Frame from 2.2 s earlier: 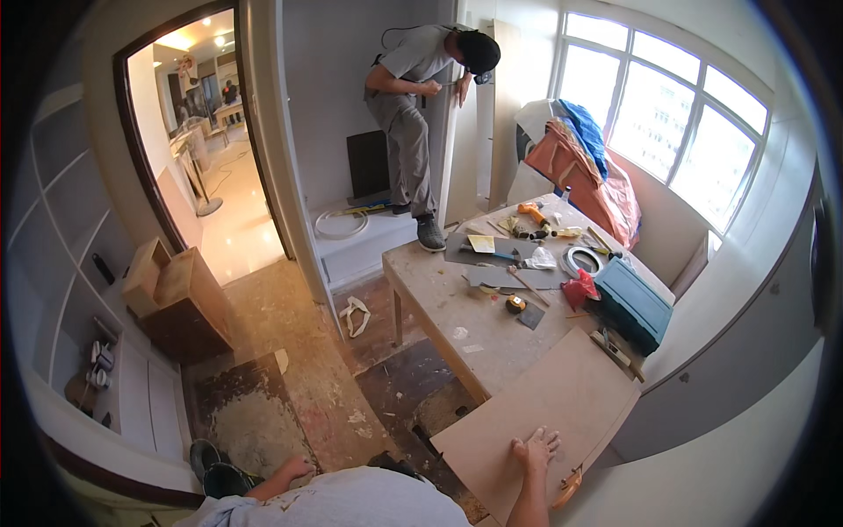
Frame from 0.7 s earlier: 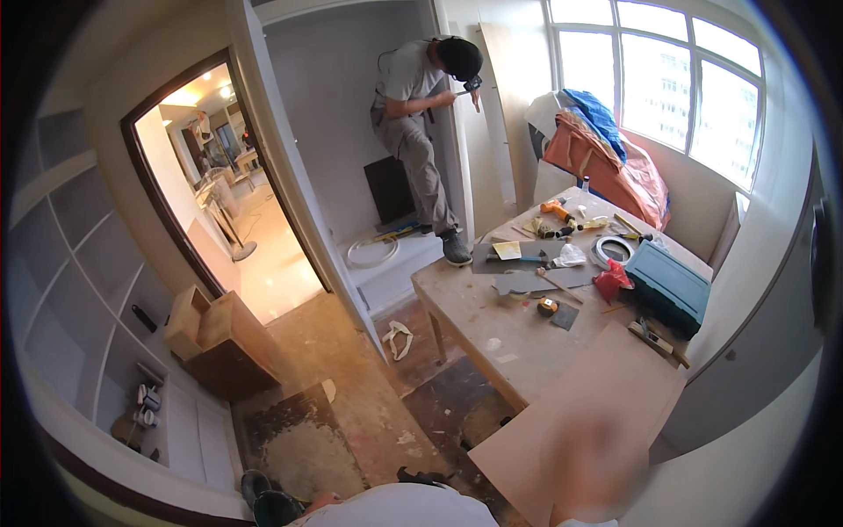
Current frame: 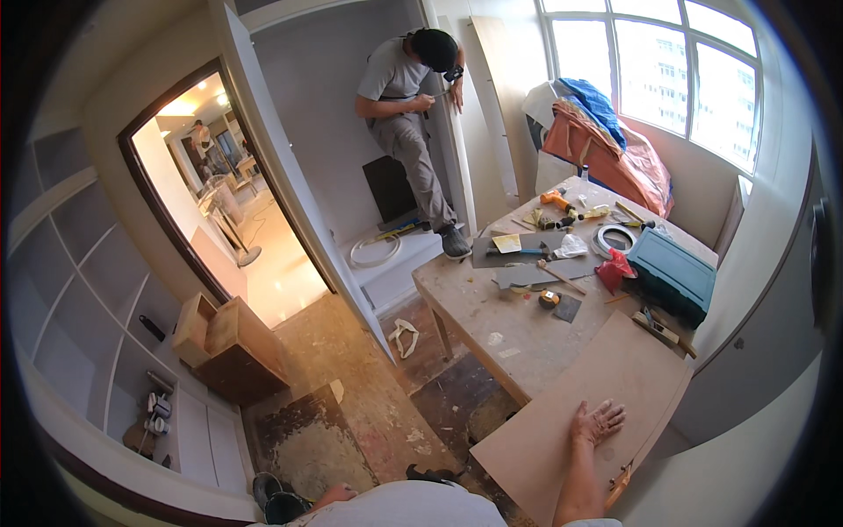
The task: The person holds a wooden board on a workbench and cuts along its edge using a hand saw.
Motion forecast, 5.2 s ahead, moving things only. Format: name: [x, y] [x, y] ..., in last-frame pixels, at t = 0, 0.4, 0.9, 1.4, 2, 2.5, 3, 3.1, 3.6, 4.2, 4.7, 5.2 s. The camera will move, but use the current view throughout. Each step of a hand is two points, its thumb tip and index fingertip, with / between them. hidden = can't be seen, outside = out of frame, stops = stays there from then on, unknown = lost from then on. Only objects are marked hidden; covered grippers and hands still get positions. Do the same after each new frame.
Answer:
left hand: [359, 490]/[349, 485] [360, 493]/[351, 489] [360, 495]/[352, 491] [361, 496]/[352, 492] [364, 494]/[353, 491] [361, 496]/[352, 494] [362, 496]/[352, 493] [361, 496]/[352, 494] [351, 486]/[342, 485] [362, 498]/[353, 498] stops

